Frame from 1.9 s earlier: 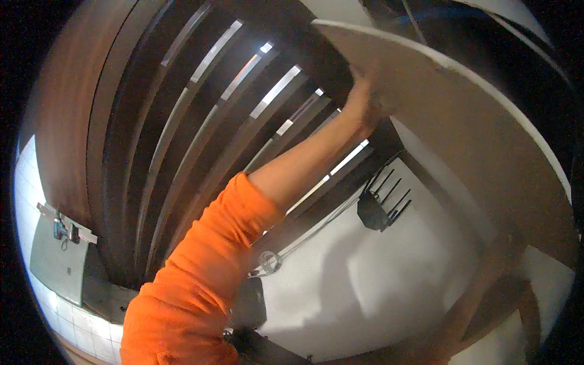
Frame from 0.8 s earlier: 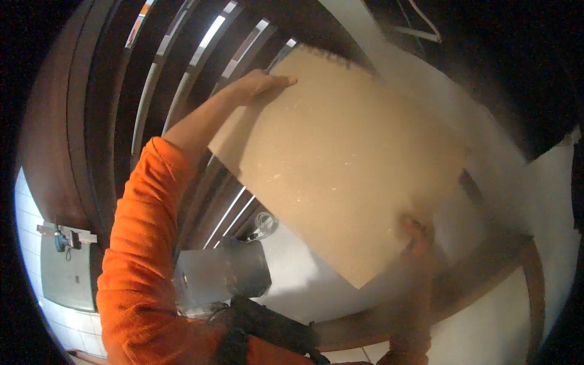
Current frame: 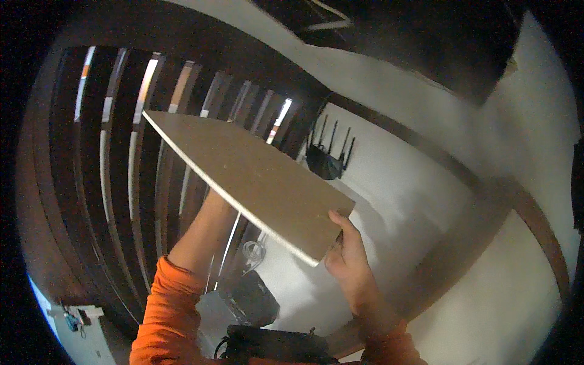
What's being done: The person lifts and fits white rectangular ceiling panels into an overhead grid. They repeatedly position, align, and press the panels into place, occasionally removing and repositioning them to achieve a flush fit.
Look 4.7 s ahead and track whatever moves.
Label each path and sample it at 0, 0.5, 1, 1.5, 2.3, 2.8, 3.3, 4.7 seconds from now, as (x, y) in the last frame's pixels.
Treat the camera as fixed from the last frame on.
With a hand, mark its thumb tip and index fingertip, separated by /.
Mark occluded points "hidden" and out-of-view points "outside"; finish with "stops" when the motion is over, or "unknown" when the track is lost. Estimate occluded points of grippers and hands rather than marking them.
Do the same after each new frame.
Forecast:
white ceiling panel with brown back: (255, 178) (322, 122) (421, 44) (409, 41) outside (389, 3) (410, 24) outside
left hand: (206, 147)/(239, 141) (241, 75)/(278, 84) outside/(328, 16) outside/(321, 1) outside outside outside outside
right hand: (333, 211)/(326, 206) (397, 187)/(421, 171) (487, 92)/(497, 88) (504, 82)/(507, 65) (494, 82)/(511, 77) (494, 55)/(516, 46) unknown

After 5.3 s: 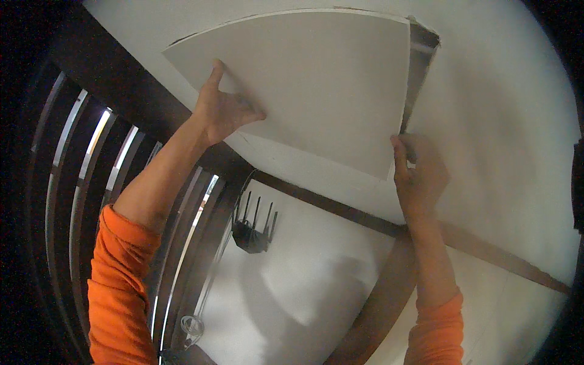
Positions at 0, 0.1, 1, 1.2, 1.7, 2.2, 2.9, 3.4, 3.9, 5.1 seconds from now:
white ceiling panel with brown back: (306, 87) (308, 89) (328, 108) (325, 106) (305, 89) (316, 85) (310, 77) (311, 77) (316, 80) (321, 93)
left hand: (218, 59)/(250, 89) (219, 60)/(250, 91) (217, 56)/(245, 92) (213, 53)/(235, 94) (215, 62)/(245, 94) (229, 60)/(260, 95) (233, 48)/(270, 68) (239, 45)/(276, 68) (233, 43)/(271, 74) (234, 48)/(252, 92)
right hand: (396, 141)/(402, 138) (398, 142)/(405, 134) (409, 167)/(414, 161) (396, 169)/(402, 163) (380, 171)/(388, 171) (393, 171)/(402, 165) (402, 168)/(412, 159) (408, 168)/(416, 158) (397, 167)/(407, 158) (386, 165)/(393, 159)

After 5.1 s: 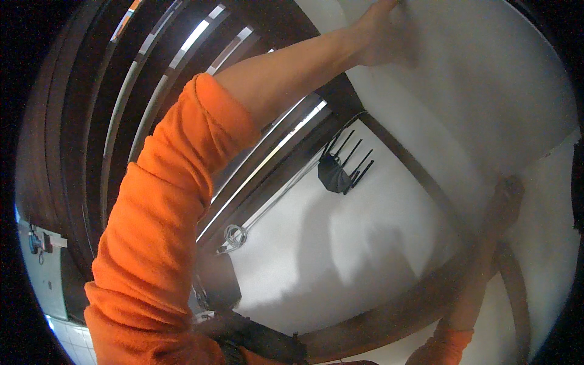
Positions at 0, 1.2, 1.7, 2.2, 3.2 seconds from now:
white ceiling panel with brown back: (474, 73) (470, 64) (469, 102) (475, 79) (453, 44)
left hand: outside/(400, 37) outside/(399, 28) outside/(407, 22) outside/(402, 25) outside/(386, 25)
right hand: (501, 178)/(509, 177) (499, 175)/(504, 180) (497, 183)/(503, 185) (500, 187)/(504, 187) (490, 183)/(496, 183)

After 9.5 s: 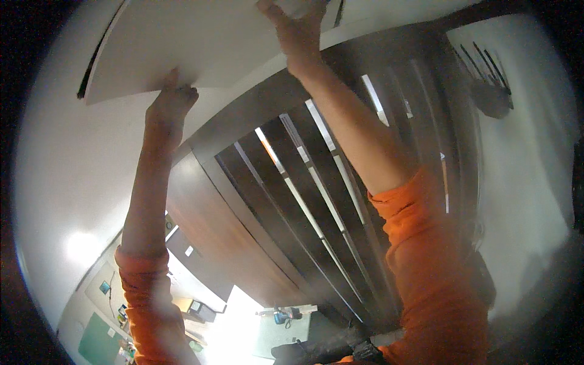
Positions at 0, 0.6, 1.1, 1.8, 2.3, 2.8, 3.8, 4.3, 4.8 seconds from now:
white ceiling panel with brown back: (201, 36) (232, 90) (229, 95) (273, 63) (279, 51) (282, 47) outside (249, 1) (274, 84)
left hand: (192, 92)/(181, 72) (179, 82)/(186, 89) (177, 84)/(176, 88) (179, 83)/(177, 82) (180, 85)/(177, 85) (193, 71)/(190, 71) (190, 78)/(188, 84) (186, 81)/(183, 89) (214, 150)/(206, 145)
right hand: (260, 1)/outside (262, 13)/outside (287, 42)/(321, 1) (296, 13)/outside (321, 14)/outside (336, 18)/(355, 3) (335, 9)/outside (326, 11)/(343, 1) (370, 64)/(385, 54)

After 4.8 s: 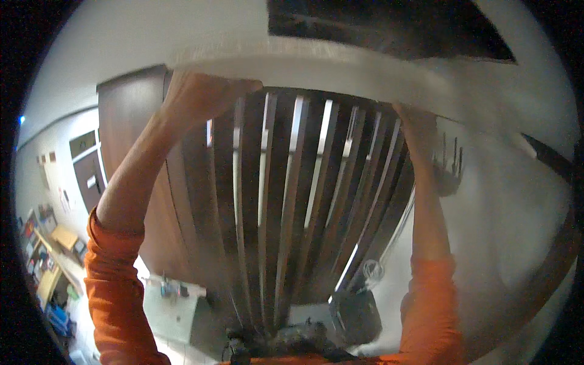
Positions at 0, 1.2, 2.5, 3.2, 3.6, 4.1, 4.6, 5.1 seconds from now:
white ceiling panel with brown back: (333, 73) (265, 295) (271, 294) (271, 293) (266, 294) stops
left hand: (254, 86)/(243, 75) (221, 297)/(225, 302) (230, 298)/(234, 305) (229, 297)/(232, 304) (224, 299)/(228, 305) stops
right hand: (395, 110)/(407, 110) (303, 307)/(306, 308) (309, 308)/(315, 309) (308, 308)/(314, 309) (305, 307)/(308, 309) stops

